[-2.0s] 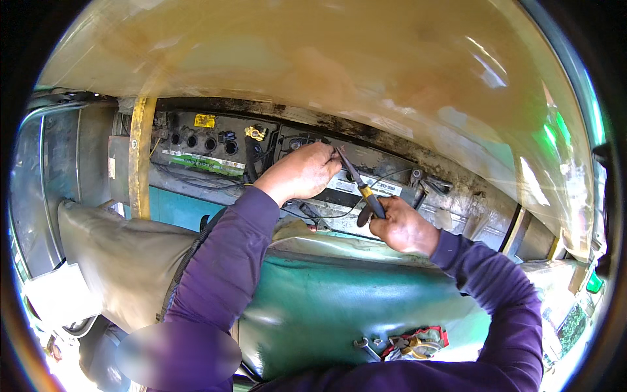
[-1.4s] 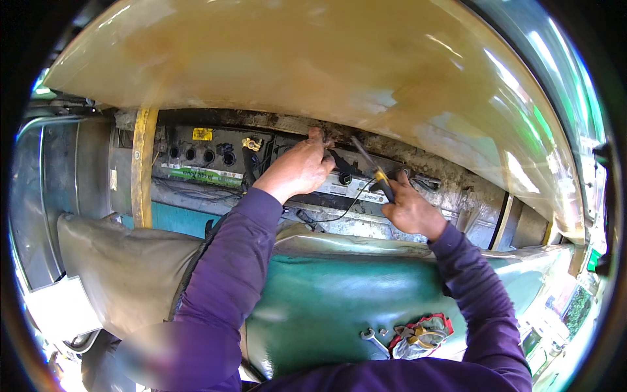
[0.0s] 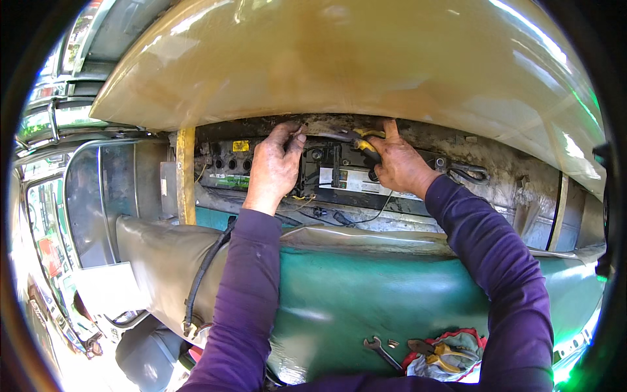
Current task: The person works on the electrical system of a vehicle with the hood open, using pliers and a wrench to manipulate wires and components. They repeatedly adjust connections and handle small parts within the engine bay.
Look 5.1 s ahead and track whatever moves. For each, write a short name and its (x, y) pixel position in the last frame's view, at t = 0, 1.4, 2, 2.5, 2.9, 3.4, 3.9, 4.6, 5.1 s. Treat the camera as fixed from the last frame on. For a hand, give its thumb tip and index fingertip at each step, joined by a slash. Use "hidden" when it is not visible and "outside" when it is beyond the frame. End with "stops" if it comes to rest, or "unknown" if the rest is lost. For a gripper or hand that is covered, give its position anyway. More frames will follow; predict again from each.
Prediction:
yellow-handled needle-nose pliers: (357, 140) (343, 140) (349, 157) (363, 139) (348, 142) (348, 145) (353, 159) (363, 157) (356, 140)
black battery cable with bare copper end: (295, 135) (298, 138) (317, 149) (311, 143) (310, 148) (308, 149) (306, 145) (334, 151) (302, 136)
left hand: (302, 135)/(298, 126) (305, 140)/(310, 140) (322, 148)/(320, 145) (315, 146)/(311, 140) (320, 151)/(320, 155) (317, 151)/(319, 150) (318, 149)/(320, 144) (332, 154)/(329, 145) (311, 134)/(306, 128)
right hand: (382, 165)/(371, 139) (359, 162)/(352, 140) (357, 160)/(359, 175) (379, 162)/(368, 136) (358, 157)/(349, 135) (359, 165)/(355, 145) (366, 187)/(359, 166) (371, 153)/(375, 180) (367, 163)/(359, 136)

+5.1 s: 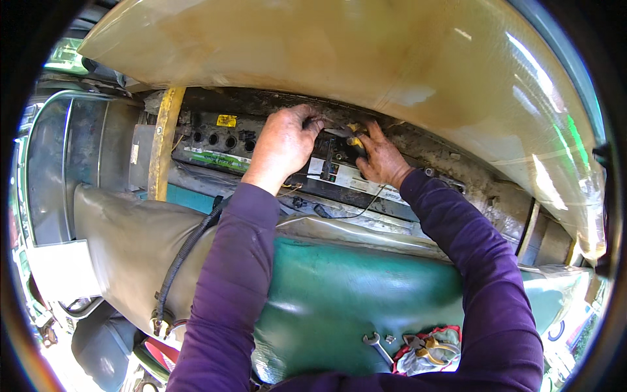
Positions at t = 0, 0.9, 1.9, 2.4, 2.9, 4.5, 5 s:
yellow-handled needle-nose pliers: (353, 136) (339, 131) (361, 158) (391, 156) (449, 189) (465, 354) (465, 354)
silver slip-joint pliers: hidden hidden hidden hidden hidden (409, 349) (389, 374)
black battery cable with bare copper end: (312, 122) (304, 124) (324, 132) (345, 145) (324, 133) (241, 88) (288, 135)
left hand: (323, 121)/(316, 114) (316, 123)/(316, 124) (332, 137)/(326, 133) (342, 155)/(336, 147) (335, 134)/(325, 139) (243, 95)/(238, 91) (294, 147)/(286, 139)
right hand: (360, 161)/(357, 133) (342, 147)/(336, 127) (371, 193)/(372, 194) (401, 153)/(398, 183) (461, 229)/(462, 210) (397, 352)/(402, 354) (387, 373)/(384, 378)

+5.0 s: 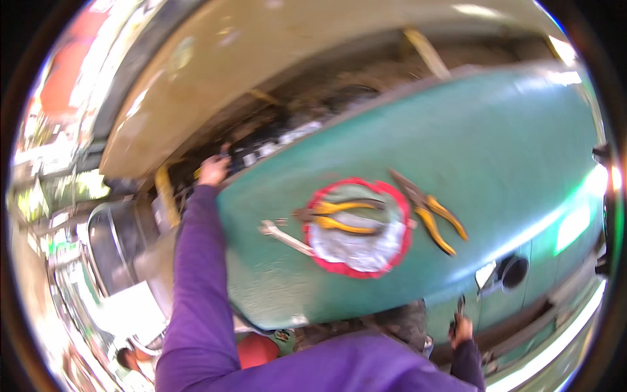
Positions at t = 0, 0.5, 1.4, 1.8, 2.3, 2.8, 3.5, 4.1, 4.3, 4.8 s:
silver slip-joint pliers: (459, 314) (294, 107) (249, 137) (233, 138) (233, 149) (277, 140) (265, 136) (229, 143) (223, 142) (228, 146)
black battery cable with bare copper end: (222, 155) (229, 147) (228, 145) (241, 146) (247, 155) (237, 149) (223, 140) (217, 140) (221, 139) (242, 157)
left hand: (228, 158)/(226, 157) (235, 150)/(239, 148) (232, 142)/(237, 146) (242, 147)/(242, 154) (249, 159)/(249, 159) (240, 156)/(243, 155) (225, 134)/(231, 139) (215, 131)/(227, 146) (218, 134)/(229, 143) (240, 163)/(238, 161)
right hand: (457, 314)/(455, 321) (293, 120)/(304, 113) (244, 144)/(256, 130) (230, 138)/(240, 135) (201, 146)/(211, 135) (259, 137)/(263, 142) (260, 130)/(271, 145) (240, 162)/(228, 157) (234, 165)/(224, 154) (190, 139)/(212, 133)

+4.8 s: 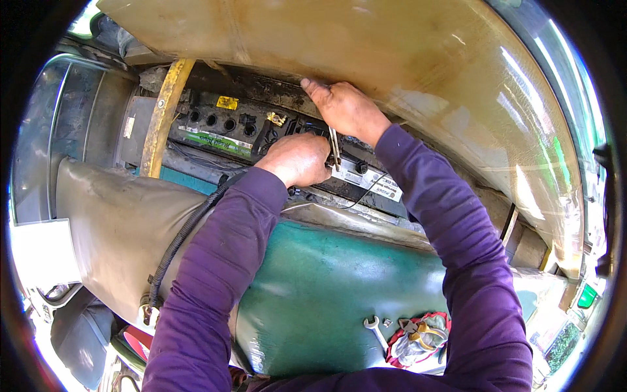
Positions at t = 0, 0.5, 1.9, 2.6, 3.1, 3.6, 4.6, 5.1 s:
silver slip-joint pliers: (334, 143) (345, 146) (351, 162) (358, 131) (344, 160) (340, 157) (385, 142) (362, 143)
black battery cable with bare copper end: (328, 163) (327, 168) (326, 122) (331, 130) (333, 146) (333, 151) (331, 140) (324, 128)
left hand: (323, 171)/(314, 158) (322, 180)/(314, 168) (342, 115)/(334, 136) (334, 142)/(334, 137) (330, 158)/(328, 133) (346, 166)/(343, 146) (330, 159)/(330, 125) (329, 137)/(321, 129)
right hand: (302, 83)/(322, 101) (332, 93)/(328, 100) (360, 195)/(357, 154) (331, 108)/(348, 122) (333, 119)/(335, 136) (338, 128)/(333, 144) (378, 171)/(381, 174) (364, 152)/(377, 158)

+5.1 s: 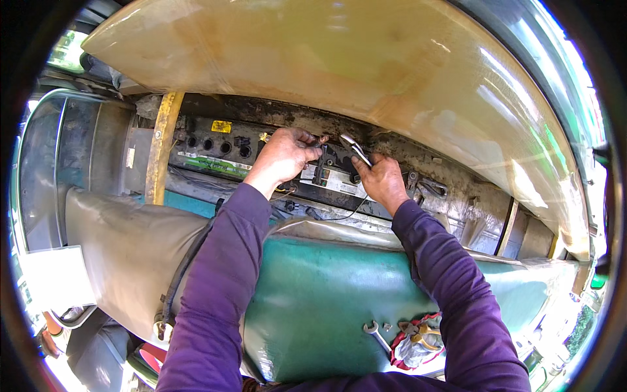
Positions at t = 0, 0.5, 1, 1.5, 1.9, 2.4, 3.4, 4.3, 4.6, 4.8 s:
silver slip-joint pliers: (358, 151) (326, 132) (330, 148) (353, 176) (473, 193) (481, 330) stops
black plastic water dipper: hidden hidden hidden hidden hidden hidden (424, 351) (536, 327) (512, 261) (462, 224)
black battery cable with bare copper end: (313, 144) (300, 132) (308, 140) (327, 169) (321, 141) hidden hidden (302, 147) (304, 147) (314, 140)
left hand: (319, 152)/(311, 145) (310, 138)/(302, 135) (319, 147)/(308, 146) (325, 177)/(319, 166) (331, 150)/(314, 136) (295, 117)/(277, 115) (280, 118)/(261, 128) (313, 132)/(307, 142) (314, 138)/(307, 140) (312, 131)/(310, 132)
right hand: (356, 163)/(370, 166) (324, 143)/(329, 134) (327, 163)/(339, 164) (346, 168)/(360, 178) (468, 214)/(477, 218) (473, 333)/(475, 337) (413, 356)/(404, 355) (505, 365)/(504, 361) (514, 323)/(502, 324) (490, 289)/(482, 293)

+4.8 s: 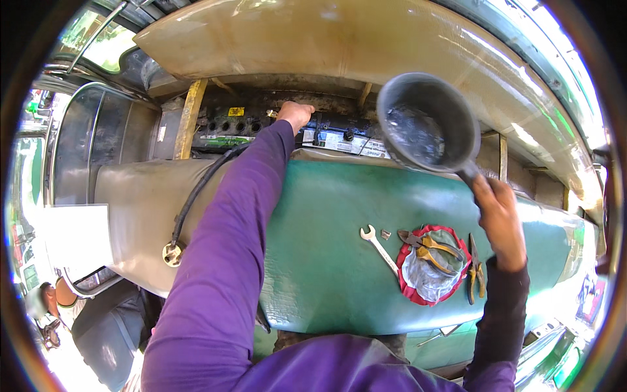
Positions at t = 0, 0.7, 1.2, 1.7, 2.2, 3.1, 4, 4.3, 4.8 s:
black plastic water dipper: (427, 124) (348, 113) (355, 112) (453, 137) (518, 323) (455, 317) (443, 338) stops
black battery cable with bare copper end: (312, 115) (318, 116) (322, 126) (310, 123) (290, 107) hidden hidden hidden (304, 128)
brass battery terminal clamp: hidden hidden hidden hidden hidden (222, 302) (233, 282) (212, 316) (354, 210)
left hand: (309, 106)/(308, 110) (317, 112)/(312, 119) (329, 124)/(314, 129) (313, 108)/(318, 115) (294, 111)/(286, 105) (226, 328)/(218, 323) (234, 287)/(229, 286) (220, 314)/(212, 312) (349, 235)/(349, 204)
right hand: (479, 178)/(479, 196) (374, 119)/(388, 125) (376, 124)/(387, 126) (507, 201)/(509, 200) (497, 351)/(492, 357) (441, 329)/(437, 332) (438, 345)/(446, 339) (392, 354)/(397, 347) (358, 232)/(358, 211)

